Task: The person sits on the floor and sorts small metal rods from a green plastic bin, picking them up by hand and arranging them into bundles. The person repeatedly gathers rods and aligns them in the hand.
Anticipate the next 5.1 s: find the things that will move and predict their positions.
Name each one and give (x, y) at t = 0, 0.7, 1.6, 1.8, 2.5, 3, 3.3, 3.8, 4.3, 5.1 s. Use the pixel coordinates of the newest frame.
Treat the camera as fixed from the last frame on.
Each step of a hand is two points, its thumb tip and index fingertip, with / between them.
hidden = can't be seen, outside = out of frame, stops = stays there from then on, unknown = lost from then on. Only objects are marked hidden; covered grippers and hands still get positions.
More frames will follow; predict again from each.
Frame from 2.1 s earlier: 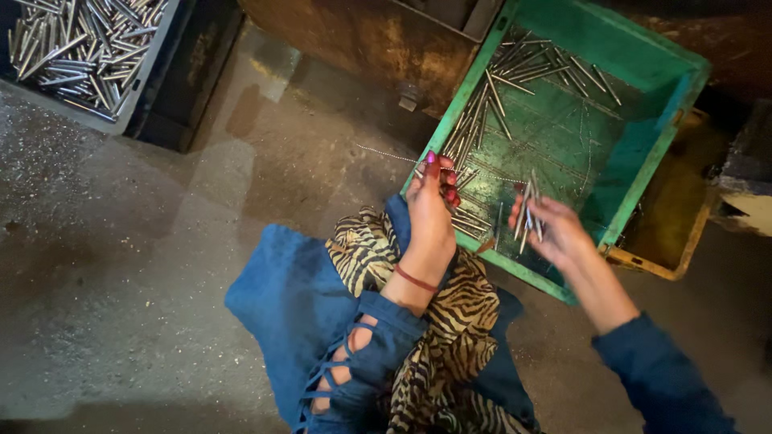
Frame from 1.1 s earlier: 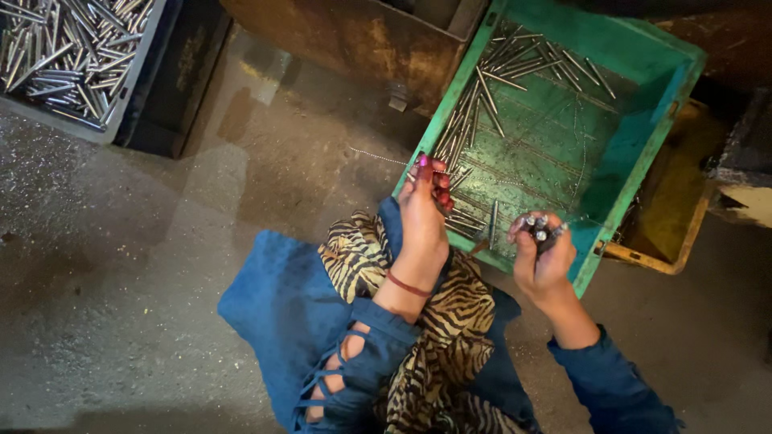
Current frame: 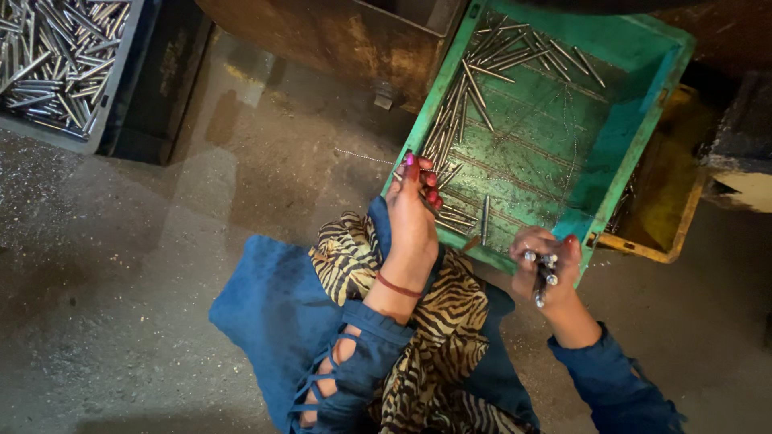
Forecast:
thin twisted metal wire: (382, 160) (381, 161) (379, 163) (349, 174) (352, 174) (368, 169) (370, 170) (376, 169) (369, 171) (368, 170)
single steel rod: (414, 192) (413, 192) (412, 194) (393, 194) (393, 194) (401, 195) (402, 195) (409, 194) (401, 198) (402, 199)
bundle of steel rods: (543, 272) (558, 211) (632, 206) hidden hidden hidden hidden hidden hidden hidden
bundle of steel rods: hidden hidden hidden hidden hidden hidden (440, 183) (527, 208) (527, 220) (536, 208)
left hand: (411, 160)/(424, 168) (411, 159)/(424, 167) (404, 161)/(418, 168) (378, 164)/(393, 169) (375, 166)/(391, 169) (388, 163)/(403, 168) (390, 164)/(405, 169) (399, 163)/(412, 170) (392, 169)/(405, 174) (395, 168)/(405, 173)
right hand: (546, 251)/(543, 239) (568, 200)/(564, 189) (659, 190)/(648, 179) (728, 196)/(681, 163) (430, 192)/(422, 186) (440, 191)/(443, 192) (450, 194)/(446, 189) (519, 203)/(514, 198) (534, 208)/(528, 199) (543, 198)/(539, 193)

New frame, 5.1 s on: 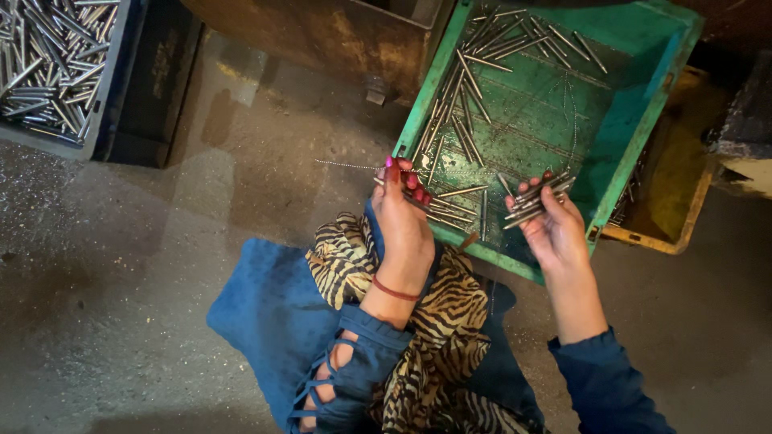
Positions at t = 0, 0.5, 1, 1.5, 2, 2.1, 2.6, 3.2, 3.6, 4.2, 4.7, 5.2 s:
thin twisted metal wire: (365, 168) (368, 166) (369, 167) (370, 169) (371, 169) (370, 168) (370, 167) (386, 162) (390, 160) (386, 163) (398, 175) (411, 187)
single steel rod: (401, 195) (403, 195) (403, 196) (403, 197) (404, 197) (403, 196) (404, 196) (415, 195) (420, 195) (422, 195) (458, 202) (445, 200)
bundle of steel rods: (539, 200) (551, 211) (549, 210) (549, 213) (535, 208) (521, 215) (501, 241) (517, 238) (537, 217) (531, 221) (509, 223) (495, 237)
left hand: (393, 164)/(403, 169) (395, 164)/(405, 169) (395, 165)/(405, 170) (397, 167)/(406, 172) (397, 167)/(406, 171) (397, 166)/(407, 171) (396, 165)/(409, 171) (410, 162)/(424, 169) (420, 163)/(435, 167) (430, 164)/(446, 157) (495, 211)/(500, 181) (491, 198)/(488, 181)
right hand: (546, 189)/(542, 184) (569, 191)/(557, 189) (562, 193)/(555, 184) (562, 193)/(554, 184) (514, 212)/(514, 199) (504, 220)/(503, 205) (491, 240)/(490, 225) (498, 241)/(498, 227) (520, 223)/(525, 210) (512, 228)/(515, 213) (488, 237)/(488, 223) (487, 239)/(480, 225)

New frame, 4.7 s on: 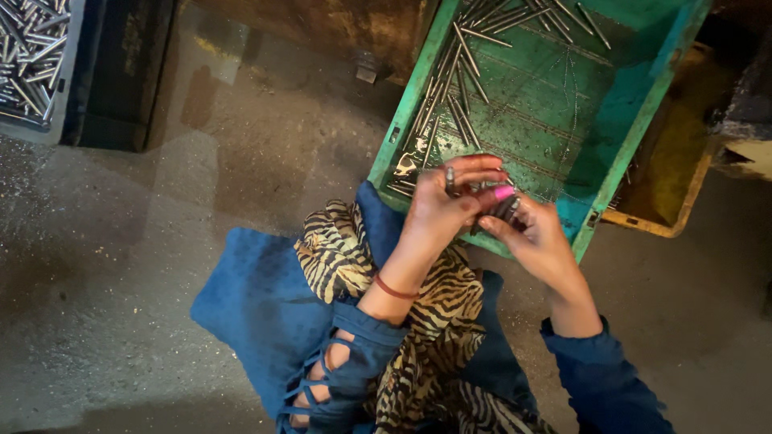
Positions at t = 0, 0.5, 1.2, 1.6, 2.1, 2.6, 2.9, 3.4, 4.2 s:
thin twisted metal wire: (390, 159) (403, 172) (358, 182) (356, 180) (349, 183) (354, 181) (360, 178) (365, 177) (370, 176)
single steel rod: (452, 187) (439, 185) (394, 173) (388, 180) (378, 183) (386, 180) (393, 176) (399, 174) (404, 171)
single steel rod: hidden (500, 195) (426, 175) (417, 184) (409, 193) (414, 192) (419, 189) (426, 185) (429, 182)
bundle of steel rods: (504, 207) (490, 222) (578, 206) (688, 168) hidden hidden hidden hidden hidden
left hand: (490, 196)/(495, 165) (487, 183)/(483, 165) (410, 150)/(411, 138) (405, 153)/(408, 138) (395, 152)/(398, 138) (405, 146)/(410, 134) (410, 142)/(414, 133) (418, 140)/(422, 131) (420, 137)/(426, 128)
right hand: (483, 222)/(483, 208) (482, 225)/(475, 210) (567, 214)/(564, 197) (677, 187)/(714, 162) (490, 286)/(482, 264) (459, 245)/(465, 241) (592, 262)/(581, 252) (524, 214)/(519, 203) (513, 156)/(512, 144)

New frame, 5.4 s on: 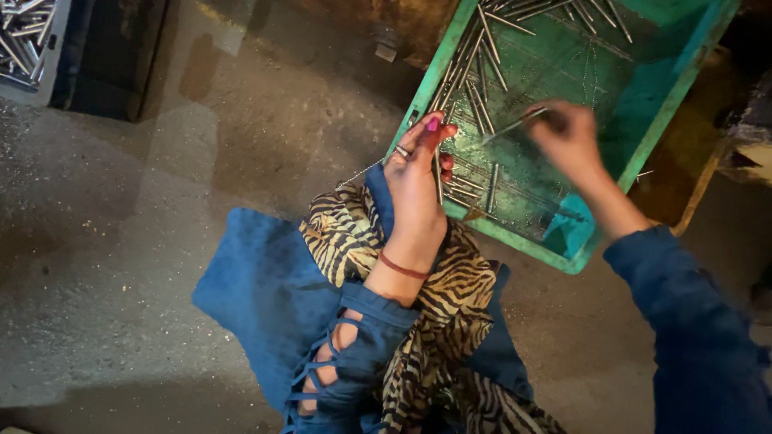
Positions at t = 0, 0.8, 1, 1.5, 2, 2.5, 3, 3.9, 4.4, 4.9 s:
thin twisted metal wire: (375, 164) (374, 165) (373, 165) (368, 164) (372, 165) (374, 162) (369, 163) (351, 167) (341, 169) (347, 165)
single steel rod: (411, 160) (412, 158) (409, 160) (404, 160) (409, 160) (407, 159) (402, 159) (381, 159) (371, 162) (377, 157)
single steel rod: (438, 172) (437, 170) (434, 172) (429, 173) (434, 173) (432, 172) (428, 174) (409, 170) stops
small bundle of steel rods: (531, 121) (656, 141) (715, 155) hidden hidden hidden hidden hidden hidden hidden
few steel rods: hidden (478, 109) (478, 109) (478, 109) (501, 126) (543, 156) (579, 155) hidden hidden hidden
left hand: (434, 126)/(439, 117) (431, 124)/(436, 116) (429, 127)/(434, 120) (425, 127)/(429, 117) (429, 128)/(433, 120) (430, 127)/(433, 118) (424, 125)/(429, 118) (394, 127)/(402, 116) (384, 131)/(389, 120) (389, 125)/(397, 115)
right hand: (530, 121)/(526, 112) (696, 123)/(676, 124) (737, 139)/(745, 130) (483, 125)/(489, 108) (501, 138)/(499, 122) (541, 175)/(533, 158) (565, 164)/(563, 145) (445, 140)/(424, 134) (440, 113)/(421, 105) (442, 109)/(425, 100)

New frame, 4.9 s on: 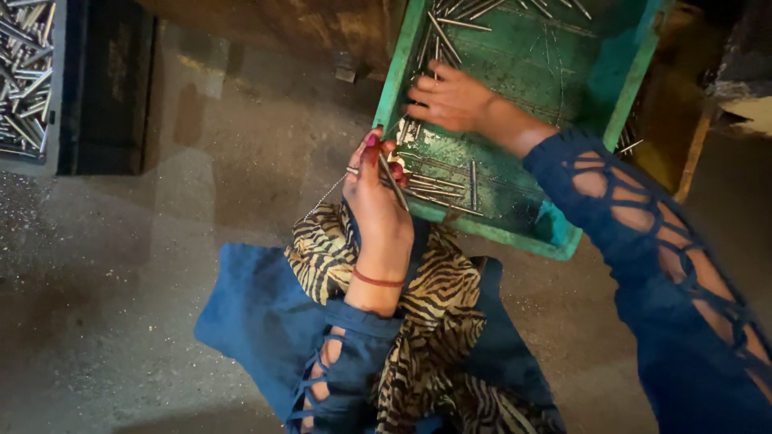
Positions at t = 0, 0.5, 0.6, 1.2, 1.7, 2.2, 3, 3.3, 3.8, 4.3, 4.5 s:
thin twisted metal wire: (337, 186) (345, 187) (346, 188) (348, 184) (357, 180) (355, 183) (355, 183) (359, 182) stops
single steel rod: (364, 174) (373, 176) (377, 175) (378, 172) (388, 170) (389, 172) (388, 172) (392, 171) stops
single steel rod: (393, 182) (402, 184) (406, 183) (407, 182) (417, 178) (417, 182) (416, 184) (420, 182) stops
bundle of steel rods: (416, 106) (429, 101) (445, 81) (518, 80) (517, 102) (519, 136) (565, 144) (679, 120) hidden hidden hidden
bundle of steel rods: hidden hidden hidden (460, 70) (460, 70) (460, 70) (460, 70) (460, 70) (460, 70) (486, 45) (472, 61)
left hand: (370, 141)/(377, 130) (379, 143)/(387, 132) (385, 144)/(392, 134) (386, 141)/(395, 131) (396, 138)/(405, 128) (399, 137)/(405, 128) (399, 138)/(405, 129) (403, 138)/(409, 128) stops
right hand: (428, 114)/(410, 108) (437, 125)/(434, 110) (446, 93)/(447, 76) (503, 76)/(506, 71) (498, 103)/(495, 103) (497, 138)/(492, 133) (577, 121)/(565, 124) (733, 95)/(698, 93) (483, 73)/(485, 57) (469, 52)/(487, 39) (459, 61)/(481, 48)

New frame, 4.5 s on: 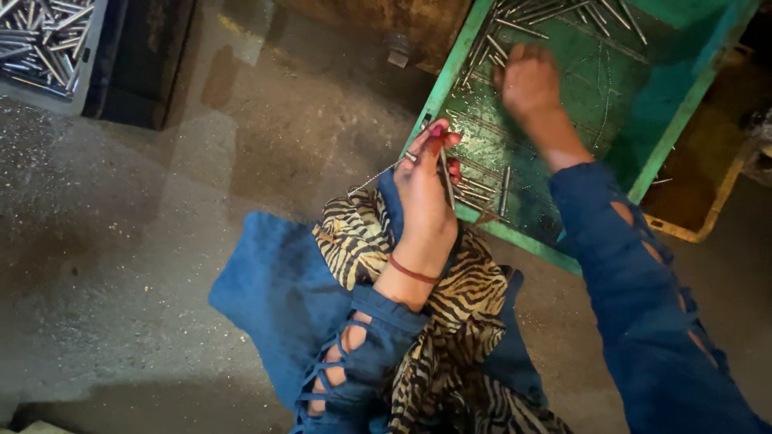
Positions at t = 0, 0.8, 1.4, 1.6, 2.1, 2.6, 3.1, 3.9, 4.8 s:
bundle of steel rods: (513, 66) (549, 51) (543, 72) (542, 68) (577, 79) (603, 105) (598, 124) (636, 139) (568, 149)
right hand: (493, 66)/(517, 57) (534, 40)/(544, 31) (531, 62)/(540, 51) (527, 64)/(534, 56) (552, 70)/(554, 63) (569, 96)/(574, 88) (621, 102)/(611, 94) (694, 124)/(657, 112) (558, 143)/(569, 116)

